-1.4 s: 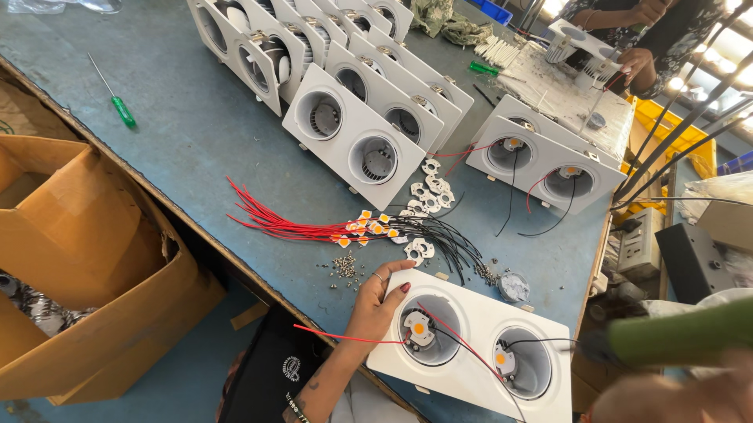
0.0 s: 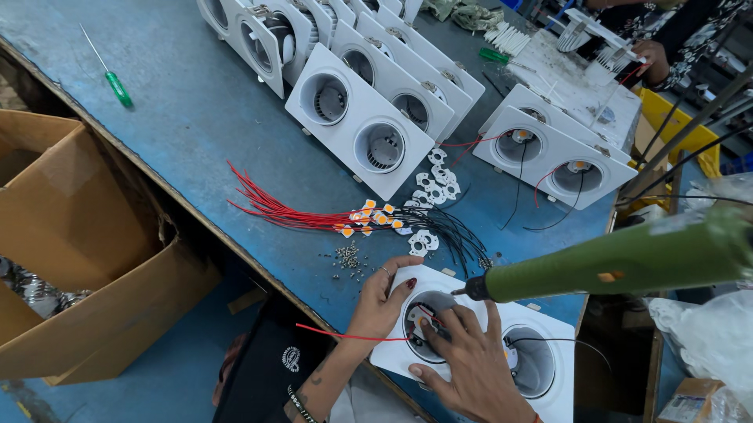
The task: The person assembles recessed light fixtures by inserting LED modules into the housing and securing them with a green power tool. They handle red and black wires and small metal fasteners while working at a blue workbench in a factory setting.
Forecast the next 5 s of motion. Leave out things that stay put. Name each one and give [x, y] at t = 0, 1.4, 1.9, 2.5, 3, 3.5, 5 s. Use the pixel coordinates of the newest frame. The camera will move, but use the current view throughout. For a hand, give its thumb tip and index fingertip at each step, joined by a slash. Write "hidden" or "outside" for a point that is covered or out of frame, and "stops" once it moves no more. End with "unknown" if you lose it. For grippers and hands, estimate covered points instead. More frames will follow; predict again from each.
green electric screwdriver: [612, 263] [672, 311] [651, 338] [547, 291] [529, 295] [528, 295] [495, 284]
right hand: [412, 367]/[427, 322] [632, 318]/[676, 286] [696, 397]/[576, 315] [578, 320]/[514, 278] [551, 322]/[501, 281] [549, 324]/[497, 284] [516, 319]/[468, 275]

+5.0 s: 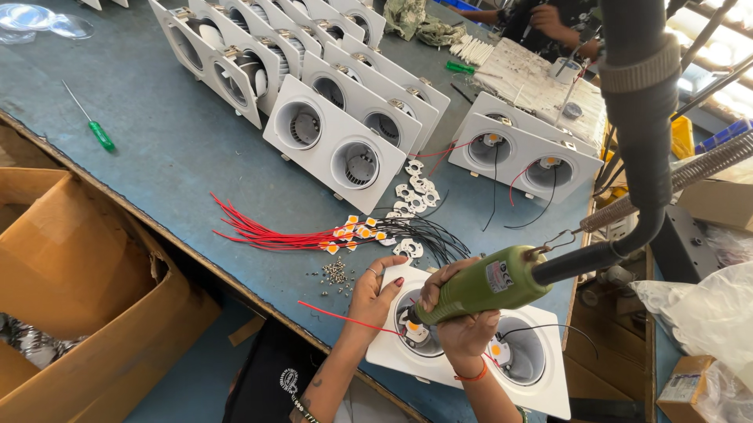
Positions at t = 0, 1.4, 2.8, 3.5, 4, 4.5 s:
green electric screwdriver: [476, 286] [616, 245] [507, 247] [536, 221] [622, 249] [602, 246]
white double light housing with LEDs and wires: [471, 338] [457, 344] [603, 293] [530, 170] [589, 174] [589, 174]
left hand: [400, 281]/[405, 261] [388, 329]/[394, 307] [545, 293]/[559, 222] [522, 255]/[527, 199] [593, 270]/[611, 225] [464, 129]/[494, 111]
right hand: [495, 316]/[451, 279] [573, 311]/[608, 309] [622, 296]/[646, 282] [529, 163]/[542, 146] [657, 280]/[660, 188] [574, 285]/[619, 212]

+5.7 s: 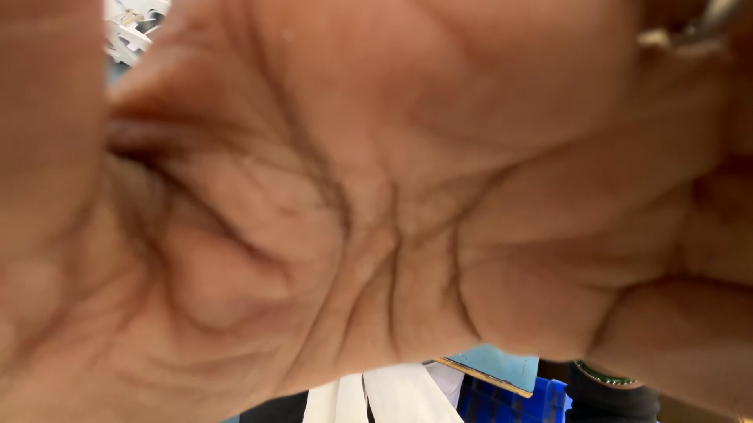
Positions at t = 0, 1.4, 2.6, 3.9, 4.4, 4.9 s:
green electric screwdriver: hidden [543, 181] [506, 176] [538, 171] stops
empty white double light housing: [271, 100] [271, 100] [271, 100] [272, 100] [264, 95] [258, 188]
left hand: [599, 31]/outside [495, 107]/[510, 106] [319, 230]/[331, 230] [288, 99]/[291, 66] [263, 78]/[254, 60] [286, 155]/[272, 148]
right hand: [518, 214]/[552, 170] [493, 222]/[526, 172] [454, 219]/[495, 151] [386, 300]/[399, 278] [379, 314]/[382, 302] [404, 298]/[416, 274]

